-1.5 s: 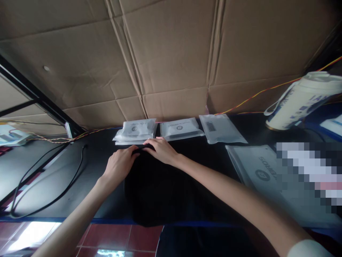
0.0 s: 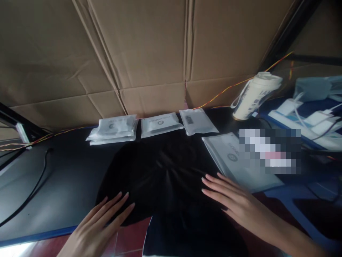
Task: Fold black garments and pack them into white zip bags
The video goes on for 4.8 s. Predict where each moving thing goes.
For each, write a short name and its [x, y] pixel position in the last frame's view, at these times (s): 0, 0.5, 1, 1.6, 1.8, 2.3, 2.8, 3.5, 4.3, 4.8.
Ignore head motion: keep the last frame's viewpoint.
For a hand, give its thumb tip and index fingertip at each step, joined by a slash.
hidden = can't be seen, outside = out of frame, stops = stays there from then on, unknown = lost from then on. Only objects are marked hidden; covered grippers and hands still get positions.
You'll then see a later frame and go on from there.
black garment: [163, 182] [163, 183] [161, 185] [153, 183] [154, 181] [154, 178] [158, 175] [162, 171] [150, 173] [149, 173]
left hand: [112, 233]/[130, 209] [100, 195]/[111, 189] [87, 195]/[89, 190] [112, 171]/[109, 167] [112, 175]/[110, 174] [115, 161]/[111, 164] [118, 162]/[115, 165] [157, 182]/[160, 160] [108, 177]/[109, 164] [105, 167]/[104, 174]
right hand: [225, 202]/[202, 194] [226, 174]/[221, 172] [225, 160]/[222, 162] [193, 144]/[199, 144] [194, 145]/[200, 145] [196, 145]/[200, 145] [200, 146]/[199, 140] [179, 165]/[181, 148] stops

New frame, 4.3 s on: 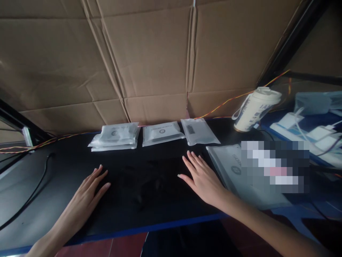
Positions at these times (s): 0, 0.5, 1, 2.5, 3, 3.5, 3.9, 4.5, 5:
black garment: [150, 184] [149, 184] [149, 187] [146, 186] [143, 184] [184, 181] [186, 178] [184, 176] [180, 176]
left hand: [107, 187]/[109, 172] [105, 175]/[103, 183] [101, 184]/[104, 181] unknown
right hand: [180, 176]/[183, 157] [181, 177]/[183, 158] [181, 177]/[184, 158] [176, 172]/[175, 157] [153, 197]/[161, 170] unknown

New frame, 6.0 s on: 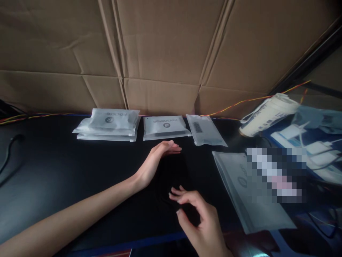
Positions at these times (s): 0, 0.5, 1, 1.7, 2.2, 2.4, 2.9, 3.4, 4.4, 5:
black garment: [174, 178] [177, 185] [178, 194] [182, 183] [187, 176] [180, 180] [178, 176] [185, 153] [209, 216] [215, 224]
white zip bag with logo: [248, 187] [248, 187] [248, 187] [248, 187] [248, 187] [248, 187] [248, 187] [227, 181] [237, 181] [230, 189]
left hand: [170, 141]/[178, 148] [189, 169]/[195, 167] [189, 182]/[195, 165] [178, 168]/[184, 152] [178, 173]/[189, 158] [181, 182]/[192, 168] [170, 180]/[189, 167] [186, 163]/[190, 142] [208, 229]/[230, 234] [209, 213]/[239, 213]
right hand: [183, 209]/[178, 205] [189, 211]/[177, 214] [195, 219]/[185, 213] [186, 188]/[189, 187] [205, 176]/[203, 176] [196, 192]/[188, 197] [229, 183]/[230, 178] [226, 194]/[212, 188] [234, 188]/[219, 181] [255, 245]/[230, 210]

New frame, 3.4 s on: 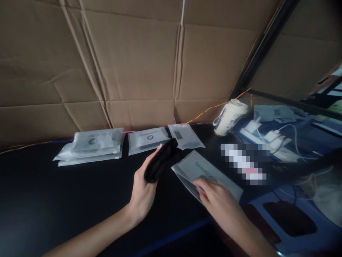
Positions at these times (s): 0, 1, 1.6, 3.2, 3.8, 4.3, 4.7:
black garment: [162, 160] [192, 212] [196, 218] hidden hidden hidden hidden
white zip bag with logo: [206, 178] [209, 175] [209, 185] hidden [210, 192] [207, 187] [207, 181]
left hand: [163, 168]/[165, 150] [191, 225]/[210, 224] [192, 210]/[213, 203] [201, 190]/[201, 194] [176, 164]/[174, 169] [176, 160]/[174, 169] [184, 172]/[178, 185]
right hand: [206, 190]/[194, 187] [205, 182]/[194, 179] [230, 229]/[207, 202] unknown

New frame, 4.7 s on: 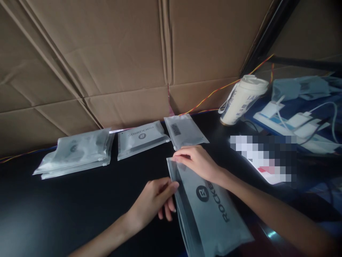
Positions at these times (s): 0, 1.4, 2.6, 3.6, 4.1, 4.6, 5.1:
white zip bag with logo: [207, 206] [199, 199] [137, 135] stops
white zip bag with dark label: [185, 131] [185, 131] [185, 131] [206, 150] [238, 198] [233, 216] [229, 216]
left hand: [179, 183]/[173, 199] [195, 254]/outside [141, 144]/[149, 146] [218, 172]/[216, 181] [247, 248]/outside [192, 170]/[186, 185] [186, 189]/[179, 181]
right hand: [173, 157]/[173, 162] [185, 212]/[179, 179] [229, 196]/[217, 179] [247, 208]/[226, 208] [256, 247]/outside unknown

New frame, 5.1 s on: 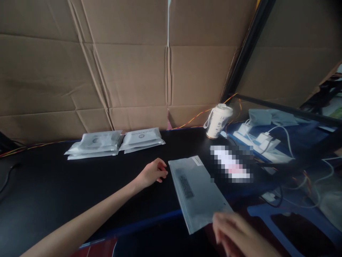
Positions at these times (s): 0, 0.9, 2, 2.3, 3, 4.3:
white zip bag with dark label: [198, 193] [192, 180] [198, 171] [196, 171] [201, 167] [201, 167]
left hand: [170, 172]/[167, 168] [183, 169]/[180, 167] [149, 162]/[148, 153] [169, 187]/[162, 173] [142, 165]/[142, 167] [172, 176]/[165, 171]

